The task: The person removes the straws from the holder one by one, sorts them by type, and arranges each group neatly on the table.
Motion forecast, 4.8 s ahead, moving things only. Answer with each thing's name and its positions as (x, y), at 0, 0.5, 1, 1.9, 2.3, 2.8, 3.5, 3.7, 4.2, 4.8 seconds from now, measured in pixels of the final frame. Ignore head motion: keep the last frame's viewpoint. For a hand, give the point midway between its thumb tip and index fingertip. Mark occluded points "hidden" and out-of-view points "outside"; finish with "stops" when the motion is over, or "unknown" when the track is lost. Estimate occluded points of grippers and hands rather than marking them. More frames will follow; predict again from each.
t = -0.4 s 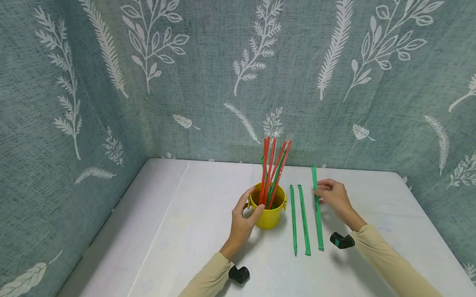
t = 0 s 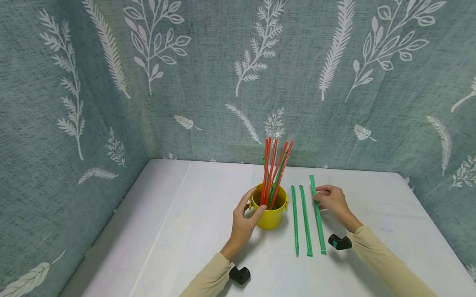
green wrapped straw: (318, 214) (319, 217) (322, 218) (321, 223) stops
right hand: (308, 192) (307, 196) (308, 198) (308, 189) (308, 184) (301, 177) (290, 168) (287, 167) (281, 164) (274, 165)

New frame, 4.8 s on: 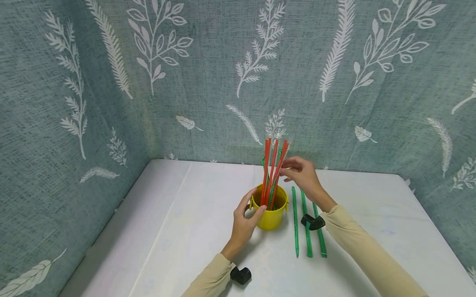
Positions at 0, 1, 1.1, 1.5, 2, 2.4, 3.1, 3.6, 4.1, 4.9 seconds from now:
green wrapped straw: (273, 177) (270, 179) (271, 179) (274, 178) (279, 169) (286, 155) (300, 138) (312, 128) (328, 131) (342, 145)
right hand: (275, 165) (265, 167) (265, 167) (269, 165) (276, 154) (284, 140) (297, 126) (312, 116) (327, 117) (340, 128)

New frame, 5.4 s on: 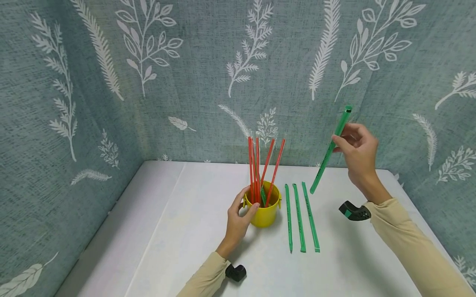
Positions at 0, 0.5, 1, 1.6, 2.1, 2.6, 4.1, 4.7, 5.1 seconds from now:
green wrapped straw: (331, 149) (333, 156) (335, 161) (335, 170) (331, 177) (328, 187) (322, 210) (319, 215) (320, 217)
right hand: (328, 133) (329, 139) (329, 144) (329, 151) (325, 157) (323, 166) (310, 186) (308, 193) (309, 195)

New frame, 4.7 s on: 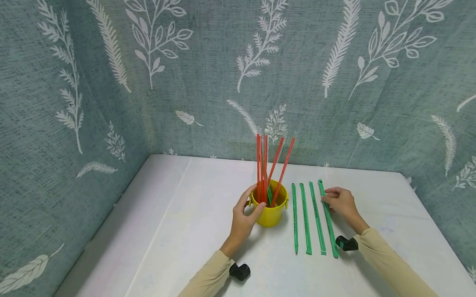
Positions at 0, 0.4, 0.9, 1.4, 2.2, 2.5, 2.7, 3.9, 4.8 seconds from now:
right hand: (316, 194) (317, 196) (318, 195) (309, 189) (290, 178) (285, 174) (282, 172) (264, 169) (255, 171)

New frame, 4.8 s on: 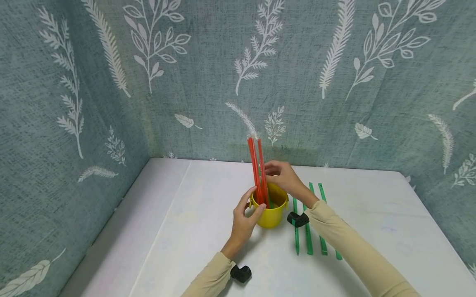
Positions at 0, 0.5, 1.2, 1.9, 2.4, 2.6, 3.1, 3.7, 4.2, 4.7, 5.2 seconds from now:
green wrapped straw: (266, 181) (270, 179) (283, 172) (290, 166) (299, 162) (305, 160) (319, 164) (330, 170) (335, 178) (341, 185) (343, 195)
right hand: (254, 172) (263, 168) (280, 155) (289, 149) (299, 146) (305, 145) (318, 148) (327, 152) (330, 158) (335, 164) (334, 171)

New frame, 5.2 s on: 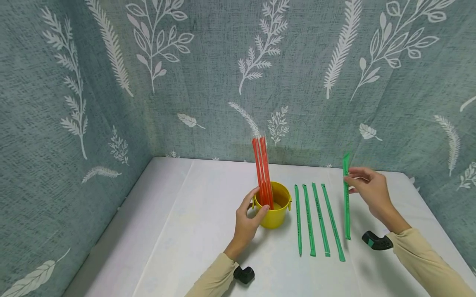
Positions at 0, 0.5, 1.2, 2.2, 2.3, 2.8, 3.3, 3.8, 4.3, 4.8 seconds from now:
green wrapped straw: (347, 196) (345, 208) (340, 216) stops
right hand: (338, 173) (335, 183) (330, 193) (329, 198) (329, 198) (330, 191) (321, 184) (304, 179) (289, 173) (275, 169)

